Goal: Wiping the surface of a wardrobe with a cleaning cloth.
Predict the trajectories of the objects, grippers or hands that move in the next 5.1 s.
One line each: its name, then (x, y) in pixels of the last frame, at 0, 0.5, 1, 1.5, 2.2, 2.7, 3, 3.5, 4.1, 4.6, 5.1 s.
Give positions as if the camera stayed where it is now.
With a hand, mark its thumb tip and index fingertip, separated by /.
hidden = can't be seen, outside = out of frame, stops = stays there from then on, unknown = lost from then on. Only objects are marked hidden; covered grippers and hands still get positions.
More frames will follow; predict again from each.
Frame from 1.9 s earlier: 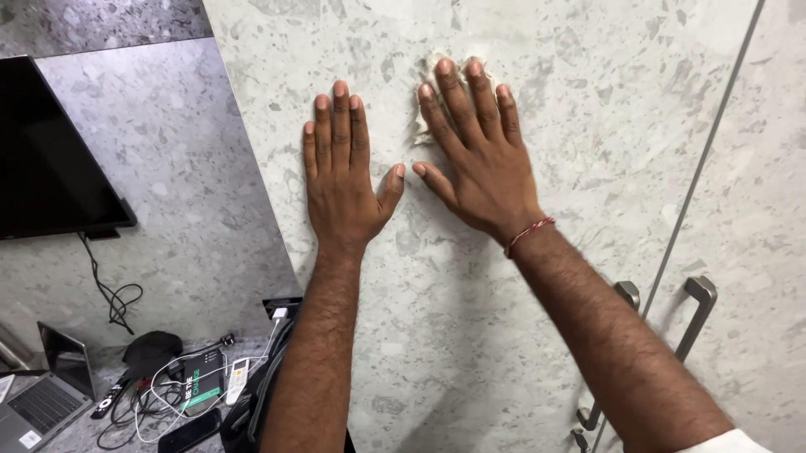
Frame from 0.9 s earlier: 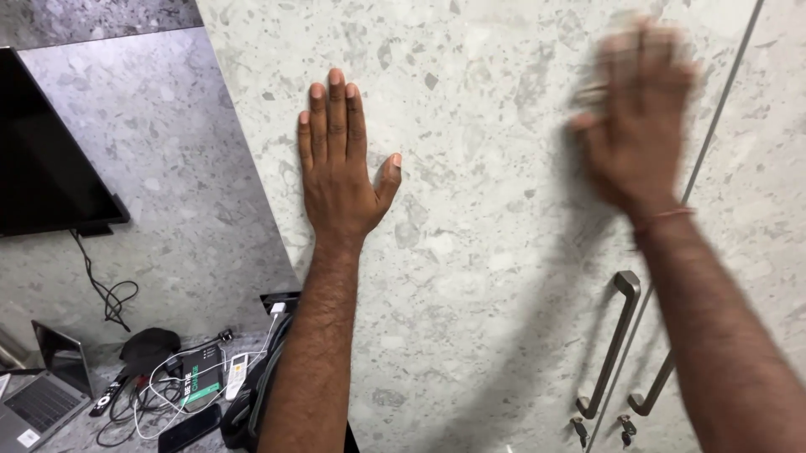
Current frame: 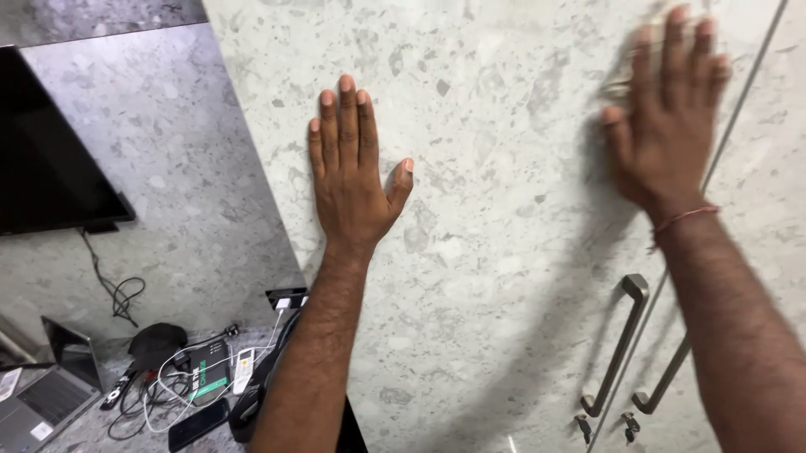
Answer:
white cleaning cloth: (655, 63) (735, 60) outside (682, 73) (633, 33) (581, 45) (533, 122) (526, 76) (481, 86) (435, 178) (410, 184)
left hand: (408, 156)/(362, 96) (511, 167)/(455, 92) (680, 147)/(639, 63) (621, 131)/(589, 61) (514, 145)/(475, 73) (447, 115)/(460, 75) (449, 108)/(452, 86) (416, 133)/(407, 97) (389, 212)/(351, 156) (385, 230)/(346, 177) (383, 230)/(338, 179)
right hand: (598, 108)/(636, 32) (674, 116)/(708, 41) (749, 101)/(800, 21) (626, 133)/(649, 54) (568, 99)/(597, 12) (528, 99)/(551, 19) (491, 179)/(503, 103) (476, 139)/(495, 61) (428, 153)/(451, 75) (397, 228)/(406, 163) (375, 231)/(380, 164)

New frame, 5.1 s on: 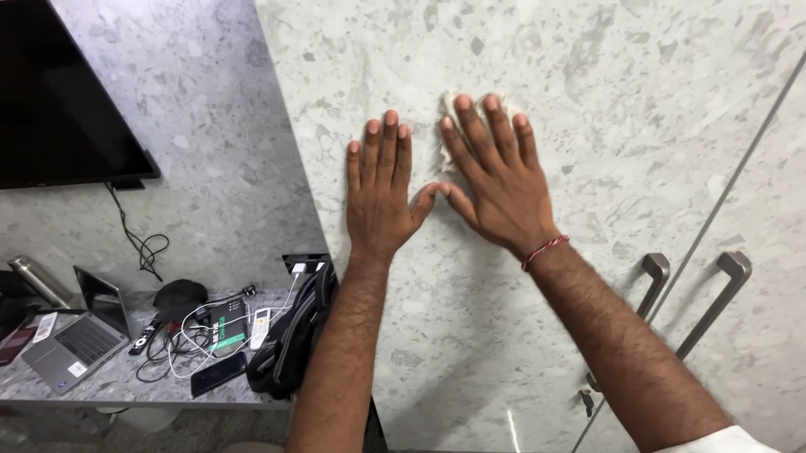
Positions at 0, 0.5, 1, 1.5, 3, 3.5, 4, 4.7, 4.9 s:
white cleaning cloth: (474, 133) (453, 146) (409, 83) (379, 52) (461, 66) (513, 87) (548, 143) (622, 101) (632, 98)
left hand: (438, 180)/(402, 127) (403, 174)/(370, 120) (394, 173)/(360, 123) (374, 172)/(355, 126) (376, 173)/(356, 124) (436, 154)/(422, 101) (466, 152)/(455, 100) (475, 150)/(464, 99) (479, 154)/(469, 102)
right hand: (436, 179)/(445, 113) (417, 188)/(427, 123) (371, 141)/(385, 68) (339, 124)/(349, 39) (414, 135)/(439, 54) (460, 147)/(484, 72) (502, 188)/(526, 121) (564, 155)/(596, 85) (571, 150)/(611, 80)

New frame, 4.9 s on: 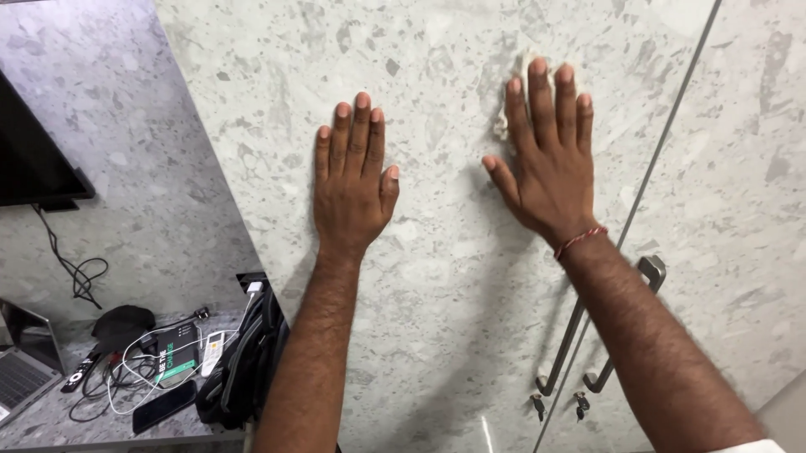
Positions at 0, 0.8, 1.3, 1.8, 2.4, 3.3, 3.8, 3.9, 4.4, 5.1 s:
white cleaning cloth: (533, 101) (593, 130) (643, 58) (689, 73) (695, 131) (729, 86) (714, 127) (718, 105) (723, 79) (739, 52)
left hand: (393, 162)/(377, 110) (541, 144)/(547, 88) (568, 124)/(564, 71) (612, 118)/(626, 59) (647, 123)/(643, 62) (638, 132)/(634, 73) (633, 134)/(613, 73) (636, 139)/(604, 74) outside/(729, 90) (795, 183)/(721, 71)
right hand: (483, 154)/(513, 84) (544, 170)/(577, 107) (590, 114)/(625, 41) (633, 120)/(670, 51) (652, 160)/(682, 103) (674, 124)/(712, 62) (661, 161)/(700, 102) (662, 143)/(703, 80) (661, 123)/(716, 53) (672, 94)/(722, 17)

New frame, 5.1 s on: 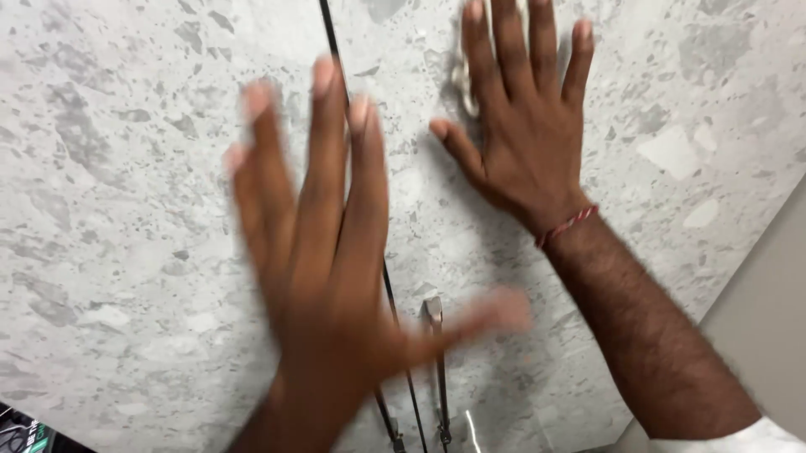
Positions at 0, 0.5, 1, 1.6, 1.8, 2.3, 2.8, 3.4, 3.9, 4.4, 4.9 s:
white cleaning cloth: (497, 57) (510, 151) (522, 171) (584, 157) (583, 164) (634, 108) (725, 30) outside outside outside (802, 106)
left hand: (504, 262)/(368, 96) (447, 133)/(387, 63) (447, 129)/(390, 60) (503, 146)/(451, 72) (502, 142)/(446, 68) (515, 146)/(459, 73) (516, 144)/(461, 69) (613, 128)/(595, 31) (624, 128)/(616, 42) (622, 128)/(617, 46) (623, 135)/(611, 45)
right hand: (423, 116)/(476, 9) (465, 193)/(487, 117) (481, 211)/(504, 138) (529, 197)/(566, 126) (533, 201)/(567, 132) (568, 159)/(620, 78) (637, 96)/outside (720, 60)/outside (796, 65)/outside outside (730, 140)/outside

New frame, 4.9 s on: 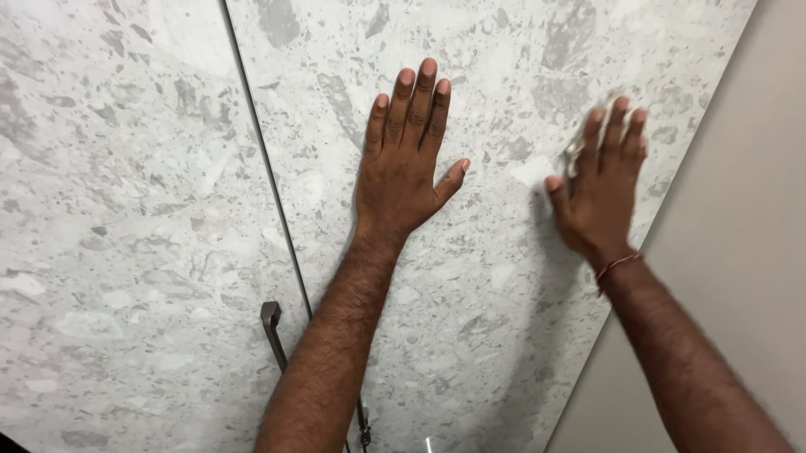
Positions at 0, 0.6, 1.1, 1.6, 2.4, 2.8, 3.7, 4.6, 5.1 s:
white cleaning cloth: (602, 138) (513, 133) (480, 68) (373, 90) (315, 84) (304, 146) (243, 121) (206, 117) (247, 117)
left hand: (471, 155)/(442, 81) (357, 131)/(302, 62) (352, 144)/(299, 72) (278, 159)/(210, 87) (285, 161)/(226, 95) (256, 158)/(222, 99) (209, 171)/(184, 115) (230, 176)/(209, 105) (236, 166)/(249, 114)
right hand: (557, 163)/(606, 101) (467, 178)/(503, 105) (422, 109)/(465, 33) (332, 146)/(355, 71) (269, 125)/(297, 52) (264, 202)/(288, 126) (204, 167)/(223, 95) (175, 237)/(233, 103) unknown

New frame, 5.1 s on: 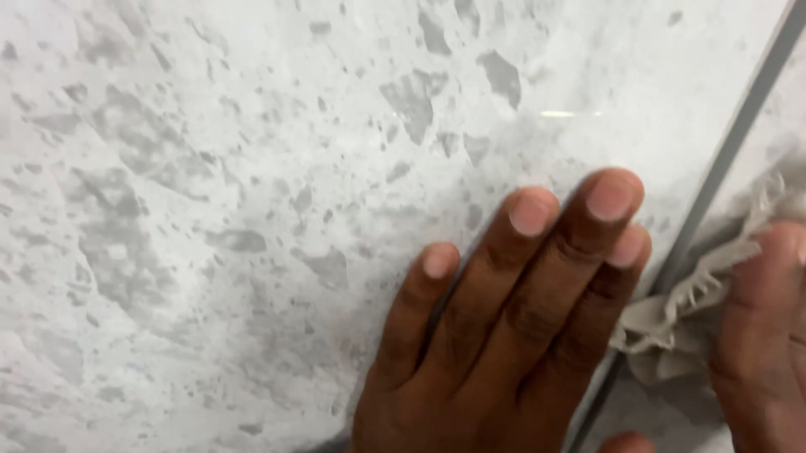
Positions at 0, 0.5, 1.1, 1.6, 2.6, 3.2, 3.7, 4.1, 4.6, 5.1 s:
white cleaning cloth: (780, 286) (651, 218) (535, 211) (482, 172) outside hidden outside hidden hidden outside
left hand: (647, 417)/(620, 224) (542, 330)/(534, 222) (255, 393)/(3, 226) (139, 441)/outside outside outside unknown

